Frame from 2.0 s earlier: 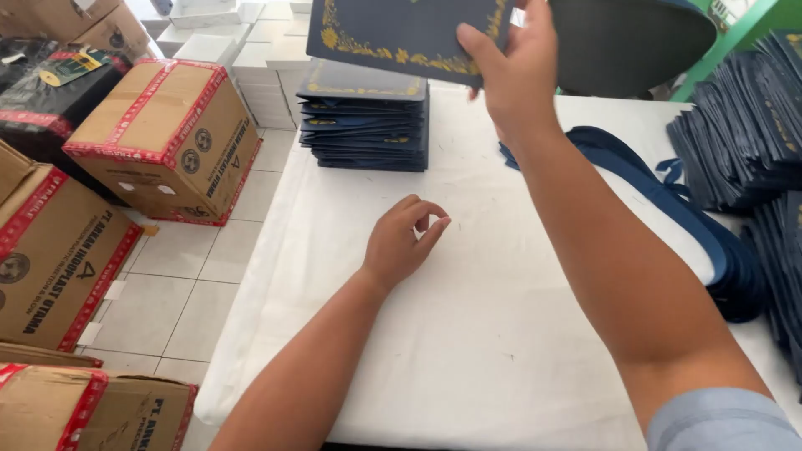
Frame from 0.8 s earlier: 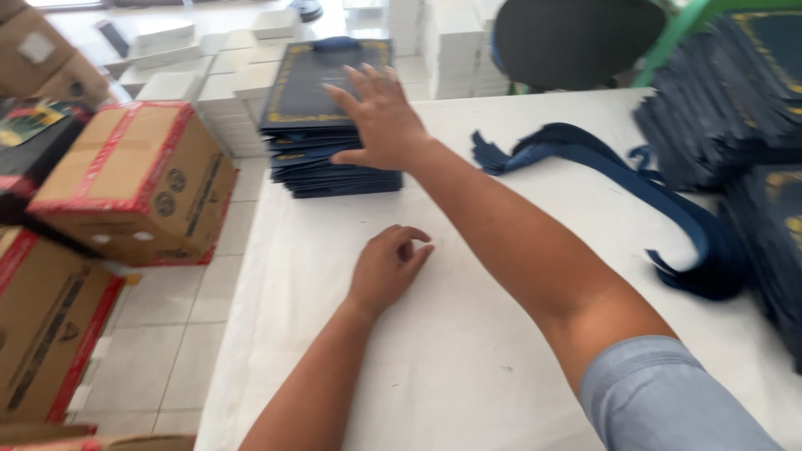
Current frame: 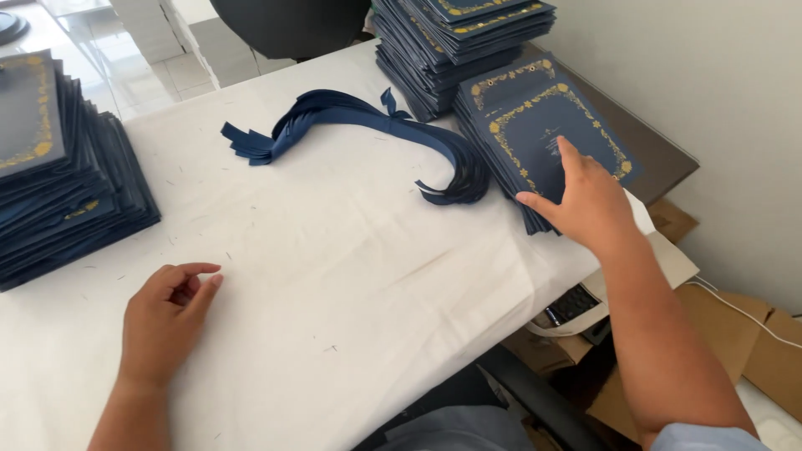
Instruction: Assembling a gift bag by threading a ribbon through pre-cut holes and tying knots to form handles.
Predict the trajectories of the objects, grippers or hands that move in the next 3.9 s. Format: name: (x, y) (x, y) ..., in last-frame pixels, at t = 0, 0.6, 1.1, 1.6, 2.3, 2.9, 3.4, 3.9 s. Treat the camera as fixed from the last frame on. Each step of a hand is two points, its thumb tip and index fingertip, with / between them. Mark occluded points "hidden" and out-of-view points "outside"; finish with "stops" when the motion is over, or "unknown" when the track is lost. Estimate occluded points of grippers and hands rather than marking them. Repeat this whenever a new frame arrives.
navy gift bag with gold border: (559, 142) (503, 85) (305, 277) (301, 314) (305, 302) stops
blue satin ribbon strip: hidden hidden hidden hidden (387, 95) (258, 283) (295, 145) (414, 118)
left hand: (212, 281)/(218, 277) (215, 285)/(221, 280) (240, 284)/(226, 240) (310, 359)/(293, 303) (302, 333)/(297, 270) (273, 308)/(251, 286) (176, 273)/(180, 295) (293, 312)/(286, 251)
right hand: (521, 195)/(563, 138) (550, 148)/(531, 116) (391, 222)/(373, 217) (380, 135)/(392, 118) (414, 67)/(408, 79) (272, 263)/(261, 253) (388, 99)/(376, 66) (354, 147)/(358, 153)

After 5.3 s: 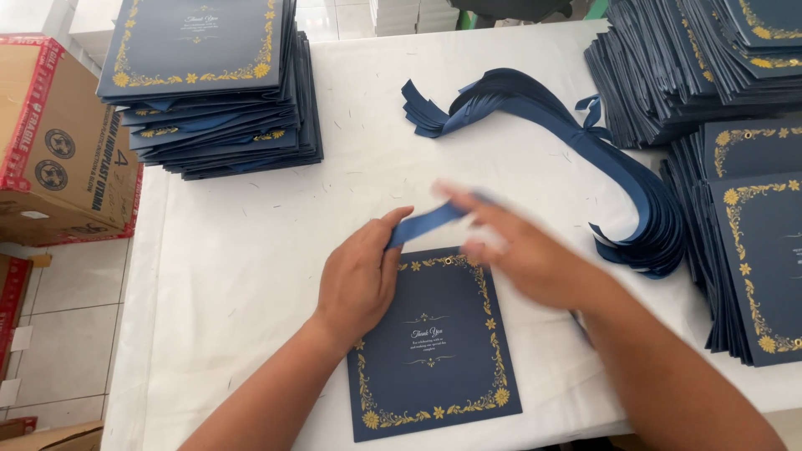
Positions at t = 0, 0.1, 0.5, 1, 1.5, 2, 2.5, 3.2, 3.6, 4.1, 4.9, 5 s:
blue satin ribbon strip: (451, 213) (500, 166) (519, 205) (529, 190) (524, 210) (524, 219) stops
left hand: (398, 241)/(405, 214) (394, 240)/(397, 235) (409, 263)/(420, 264) (421, 259)/(422, 242) (425, 262)/(421, 249) (420, 259)/(419, 249) (423, 249)/(426, 239) (421, 253)/(424, 246) (409, 246)/(419, 232) (424, 253)/(424, 245) stops
right hand: (472, 235)/(443, 188) (553, 158)/(518, 124) (544, 166)/(570, 119) (446, 248)/(453, 246) (427, 267)/(414, 234) (431, 260)/(439, 253) (430, 248)/(429, 239) (432, 250)/(428, 245) (437, 248)/(432, 249) (438, 248)/(431, 250) stops

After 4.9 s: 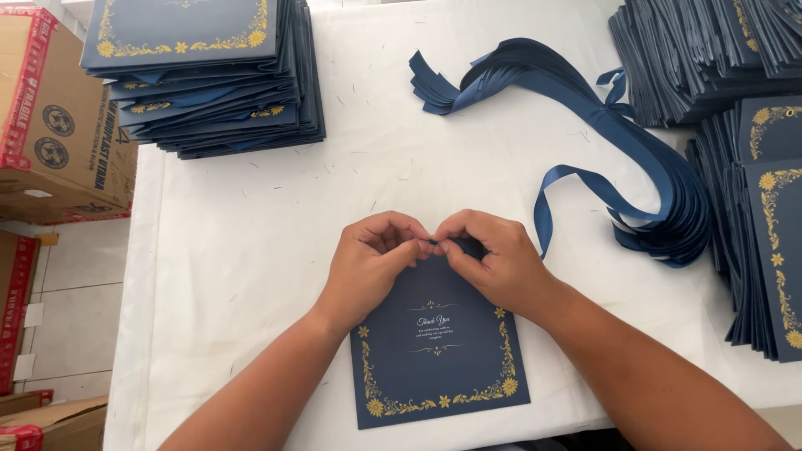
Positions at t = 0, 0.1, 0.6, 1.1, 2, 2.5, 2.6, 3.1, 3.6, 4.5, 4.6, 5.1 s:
navy gift bag with gold border: (435, 328) (435, 328) (435, 328) (435, 328) (431, 347) (434, 345) (436, 346) (437, 345) stops
blue satin ribbon strip: (543, 208) (542, 208) (543, 213) (541, 215) (544, 215) (541, 215) (541, 215) (539, 215) (537, 218) (521, 207) (485, 277) (407, 237)
left hand: (427, 241)/(430, 238) (426, 241)/(430, 238) (426, 250)/(430, 246) (425, 242)/(430, 237) (413, 284)/(407, 262) (405, 269)/(417, 269) (409, 272)/(417, 268) (419, 271)/(418, 261) (423, 270)/(423, 257) (430, 296)/(431, 261) (431, 285)/(432, 258) (406, 271)/(380, 257)
right hand: (441, 241)/(434, 241) (441, 240)/(433, 242) (442, 241)/(437, 242) (440, 237)/(439, 238) (434, 254)/(443, 258) (428, 261)/(440, 264) (429, 261)/(440, 265) (435, 264)/(443, 269) (420, 291)/(422, 238) (461, 286)/(444, 255) (452, 289)/(433, 254) (479, 210)/(452, 211)

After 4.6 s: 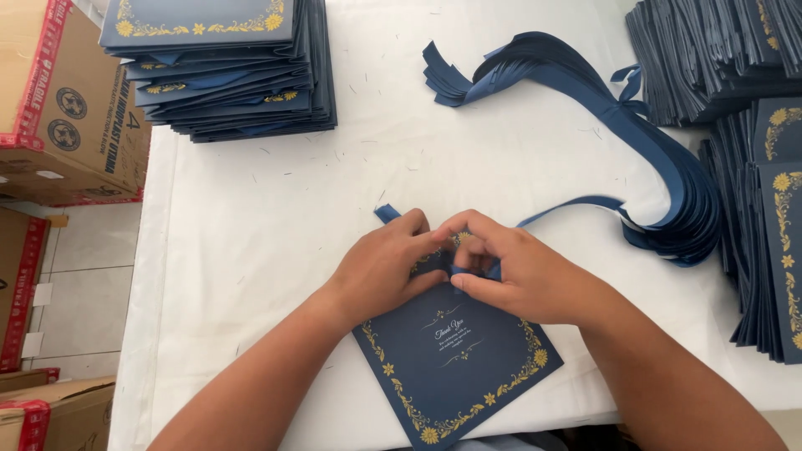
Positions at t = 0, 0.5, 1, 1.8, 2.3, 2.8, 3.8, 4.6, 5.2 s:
navy gift bag with gold border: (449, 332) (449, 332) (460, 334) (490, 334) stops
blue satin ribbon strip: (494, 268) (418, 223) (240, 246) (433, 248) (463, 338) (467, 324) (460, 306) (455, 322) (455, 323)
left hand: (439, 275)/(441, 248) (418, 255)/(392, 240) (11, 238)/(83, 231) (373, 212)/(402, 197) (452, 278)/(454, 263) (430, 266)/(427, 246) (415, 250)/(418, 237) (427, 254)/(428, 234) (428, 252)/(430, 241)
right hand: (460, 278)/(442, 243) (490, 200)/(463, 200) (465, 271)/(456, 239) (476, 281)/(490, 274) (430, 298)/(431, 258) (439, 272)/(449, 267) (449, 258)/(460, 259) (436, 258)/(438, 244) (439, 252)/(437, 245)

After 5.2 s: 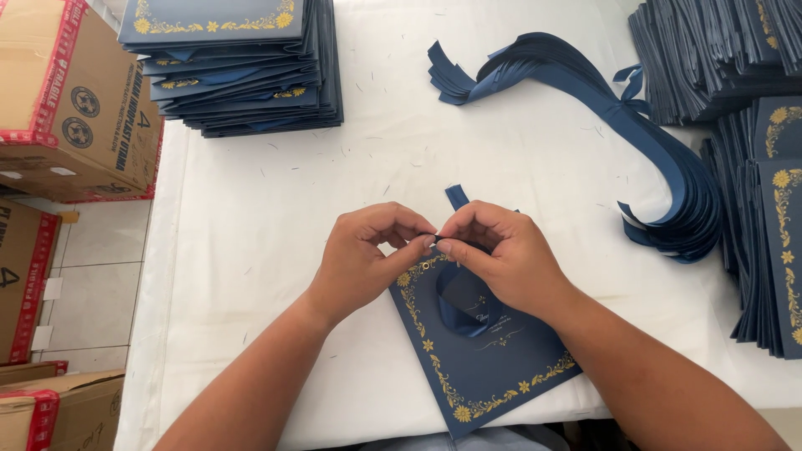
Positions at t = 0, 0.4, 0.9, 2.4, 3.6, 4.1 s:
blue satin ribbon strip: (456, 313) (455, 313) (454, 307) (448, 305) (465, 332) (472, 333)
left hand: (431, 244)/(433, 233) (428, 244)/(432, 234) (426, 243)/(431, 234) (431, 259)/(421, 231) (402, 255)/(418, 260) (402, 279)/(423, 266)
right hand: (441, 245)/(440, 238) (442, 244)/(441, 238) (441, 240)/(440, 235) (441, 244)/(445, 246) (423, 270)/(435, 273) (431, 278)/(439, 281)

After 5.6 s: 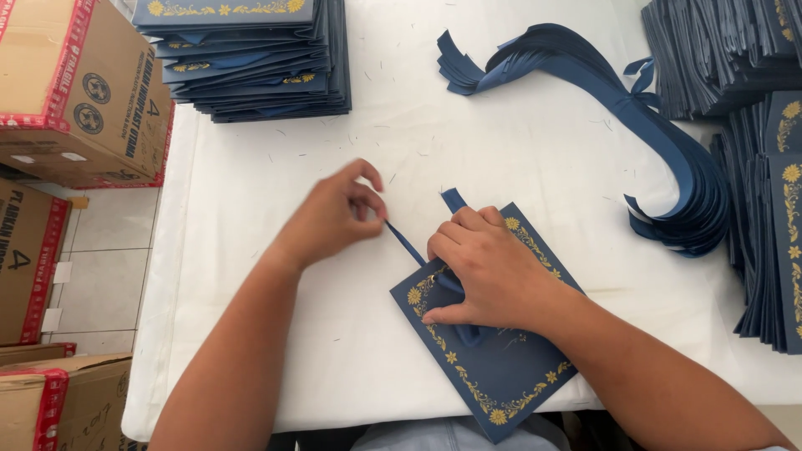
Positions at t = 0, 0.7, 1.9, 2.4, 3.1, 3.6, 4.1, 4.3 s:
navy gift bag with gold border: (499, 321) (480, 329) (478, 346) (460, 331) (458, 331) (464, 330) (456, 329) (448, 335)
blue satin ribbon strip: (446, 279) (462, 293) (456, 273) (444, 259) (441, 187) (447, 184) (449, 178) (449, 176)
left hand: (381, 228)/(379, 195) (435, 269)/(419, 239) (402, 218)/(392, 221) (409, 191)/(390, 195) (385, 241)/(398, 232) (389, 236)/(398, 227) (386, 229)/(380, 227) (383, 230)/(377, 230)
right hand: (430, 319)/(438, 262) (463, 218)/(482, 212) (464, 188)/(471, 198) (462, 177)/(468, 188) (414, 265)/(415, 256) (435, 263)/(436, 263) (443, 260)/(438, 257) (438, 260)/(435, 254)

